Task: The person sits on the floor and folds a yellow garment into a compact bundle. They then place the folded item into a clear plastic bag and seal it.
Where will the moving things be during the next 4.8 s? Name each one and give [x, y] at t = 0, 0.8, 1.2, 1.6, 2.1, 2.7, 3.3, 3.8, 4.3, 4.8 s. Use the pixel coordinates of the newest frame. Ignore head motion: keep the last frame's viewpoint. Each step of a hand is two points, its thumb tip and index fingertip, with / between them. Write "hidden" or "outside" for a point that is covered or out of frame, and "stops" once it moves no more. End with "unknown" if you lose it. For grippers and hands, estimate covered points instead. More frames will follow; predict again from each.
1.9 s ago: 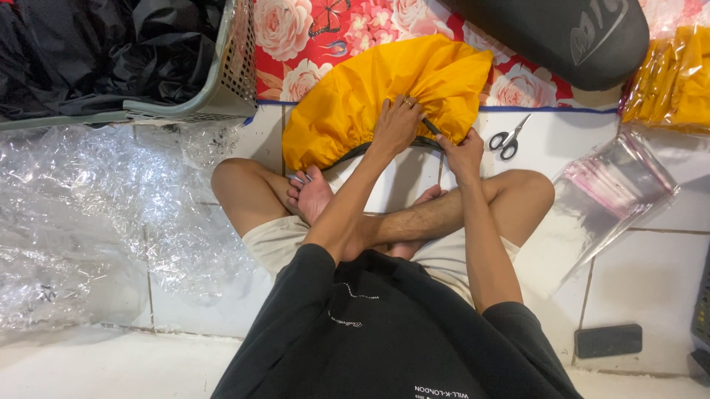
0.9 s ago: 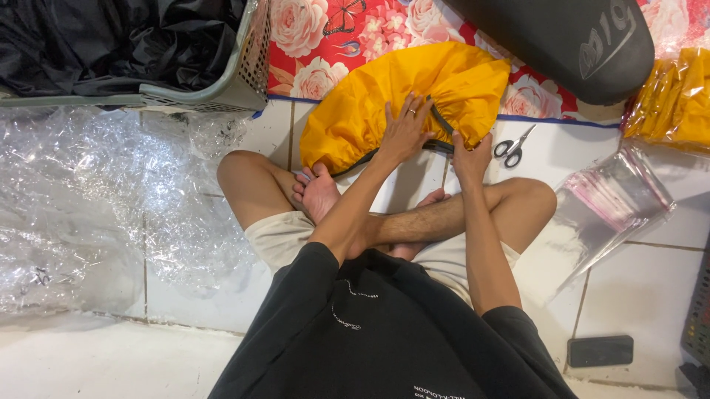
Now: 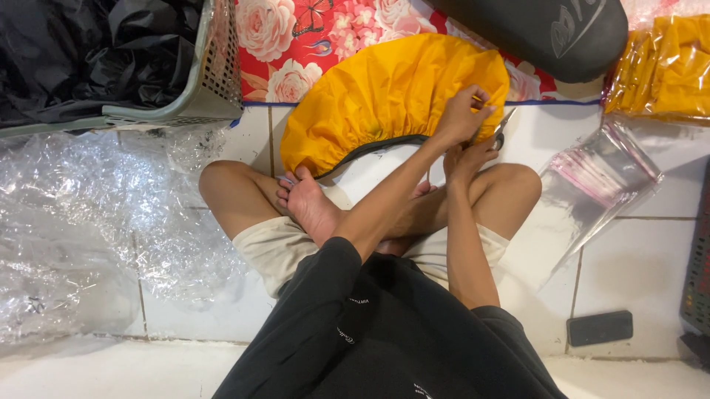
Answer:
yellow fabric cover with dark elastic edge: [394, 91] [390, 95] [386, 95] [384, 95] [382, 95] [362, 104] [352, 111] [352, 107] [351, 109] [355, 115]
left hand: [496, 111]/[491, 100] [436, 112]/[430, 110] [436, 127]/[433, 123] [431, 130]/[428, 117] [429, 122]/[427, 119] [410, 77]/[413, 88] [388, 69]/[372, 65] [361, 48]/[360, 57] [390, 138]/[396, 116] [389, 154]/[385, 123]
right hand: [461, 145]/[494, 132] [440, 152]/[449, 139] [449, 153]/[442, 144] [441, 139]/[453, 142] [442, 134]/[456, 136] [420, 142]/[416, 131] [397, 157]/[392, 146] [393, 146]/[385, 142] [386, 153]/[386, 145] [403, 157]/[394, 136]

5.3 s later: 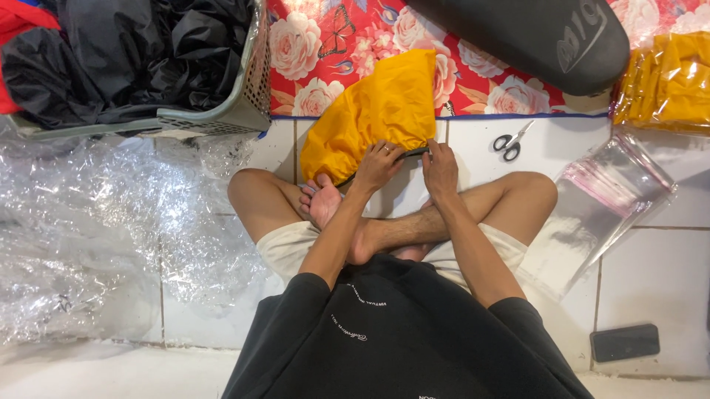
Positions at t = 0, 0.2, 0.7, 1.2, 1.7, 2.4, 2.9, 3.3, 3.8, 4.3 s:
yellow fabric cover with dark elastic edge: [374, 116] [374, 115] [371, 115] [372, 113] [372, 110] [373, 107] [370, 107] [376, 102] [377, 103] [375, 97]
left hand: [405, 162]/[403, 151] [400, 158]/[401, 152] [401, 158]/[403, 151] [399, 149]/[400, 145] [393, 147]/[395, 147] [397, 153]/[395, 152] [383, 158]/[393, 149] [387, 63]/[386, 45] [422, 38]/[416, 42] [429, 85]/[443, 68]
right hand: [428, 152]/[429, 139] [427, 151]/[429, 139] [424, 145]/[438, 125] [415, 134]/[429, 120] [420, 138]/[438, 133] [406, 127]/[408, 134] [432, 113]/[436, 120] [429, 110]/[435, 117] [427, 109]/[433, 115] [429, 105]/[434, 112]

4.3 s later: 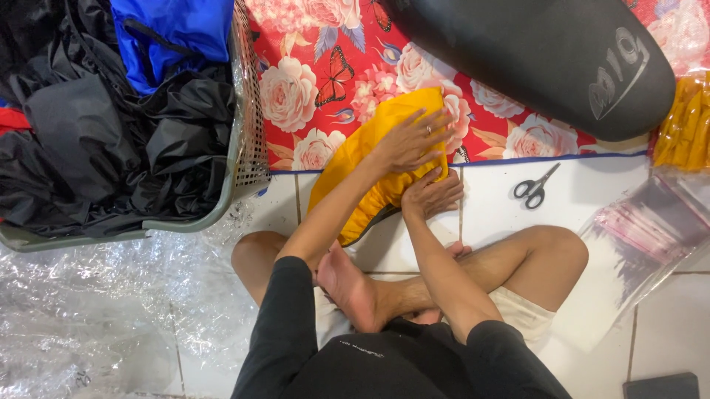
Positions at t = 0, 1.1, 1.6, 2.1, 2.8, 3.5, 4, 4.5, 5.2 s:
yellow fabric cover with dark elastic edge: [383, 161] [385, 165] [389, 165] [371, 170] [367, 169] [365, 170] [367, 168] [374, 168] [379, 163]
left hand: [442, 149]/[457, 129] [389, 109]/[381, 83] [340, 214]/[316, 203] [310, 197]/[271, 183] [312, 223]/[283, 212] [304, 222]/[281, 216] [311, 219]/[281, 216] [312, 213]/[297, 206] [339, 204]/[331, 193]
right hand: [442, 168]/[448, 172] [436, 167]/[451, 171] [447, 172]/[461, 176] [397, 195]/[445, 182] [396, 201]/[438, 184] [377, 205]/[378, 201] [378, 204]/[379, 205] [353, 231]/[336, 215] [356, 230]/[354, 222]

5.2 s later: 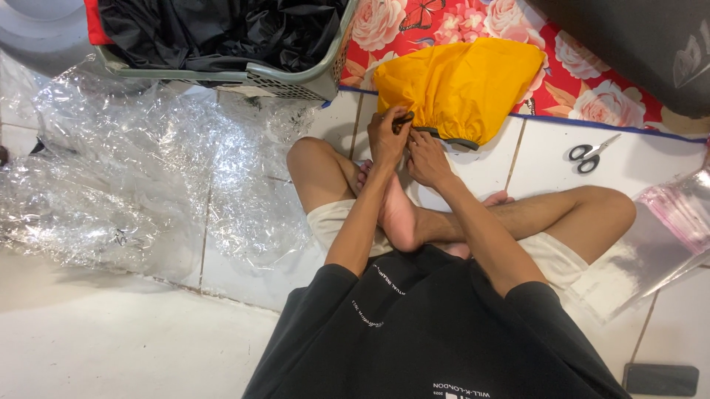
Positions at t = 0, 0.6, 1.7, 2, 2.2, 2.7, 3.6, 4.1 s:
yellow fabric cover with dark elastic edge: [457, 89] [461, 88] [464, 89] [458, 89] [451, 91] [448, 92] [475, 109] [480, 112]
left hand: [408, 122]/[404, 107] [410, 133]/[418, 128] [413, 133]/[402, 117] [405, 118]/[388, 112] [454, 133]/[443, 118] [455, 130]/[453, 129] [509, 151]/[511, 136] [452, 68]/[452, 55]
right hand: [411, 158]/[411, 151] [427, 141]/[423, 125] [423, 146]/[418, 130] [490, 138]/[513, 139] [484, 134]/[497, 137] [473, 134]/[485, 143] [516, 130]/[528, 130] [515, 136]/[530, 126]

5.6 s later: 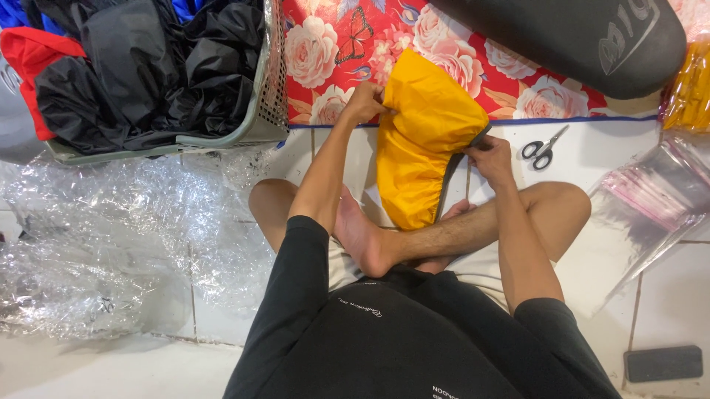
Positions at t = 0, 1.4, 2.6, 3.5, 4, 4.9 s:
yellow fabric cover with dark elastic edge: [424, 133] [429, 149] [406, 154] [408, 149] [406, 145] [404, 143]
left hand: [395, 112]/[385, 107] [380, 157]/[360, 144] [421, 199]/[423, 193] [372, 165]/[370, 164] [363, 148]/[359, 127] [361, 145]/[361, 121]
right hand: [460, 147]/[467, 142] [492, 134]/[497, 115] [445, 147]/[455, 140] [447, 143]/[462, 138] [445, 155]/[470, 121] [395, 147]/[372, 116]

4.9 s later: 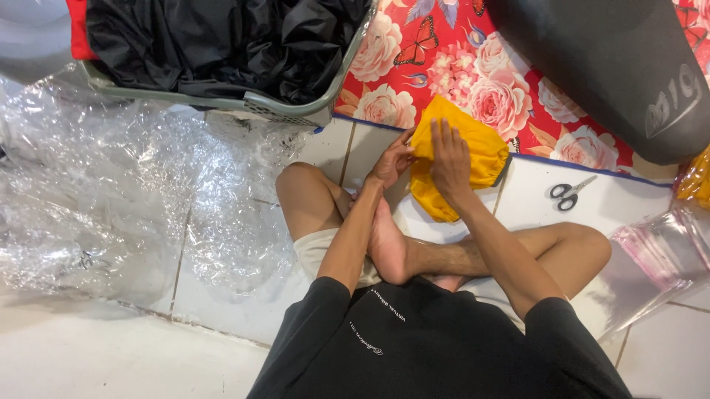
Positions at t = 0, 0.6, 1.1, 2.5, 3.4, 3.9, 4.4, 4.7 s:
left hand: [415, 147]/[419, 124] [426, 172]/[431, 146] [413, 144]/[413, 120] [432, 161]/[441, 164] [442, 160]/[442, 154] [438, 154]/[441, 149] [439, 152]/[431, 152] [445, 149]/[428, 159]
right hand: [442, 158]/[432, 121] [444, 134]/[456, 112] [430, 174]/[438, 136] [489, 218]/[479, 197] [479, 207]/[506, 174] [484, 204]/[496, 188] [519, 155]/[518, 149] [518, 144]/[510, 142]

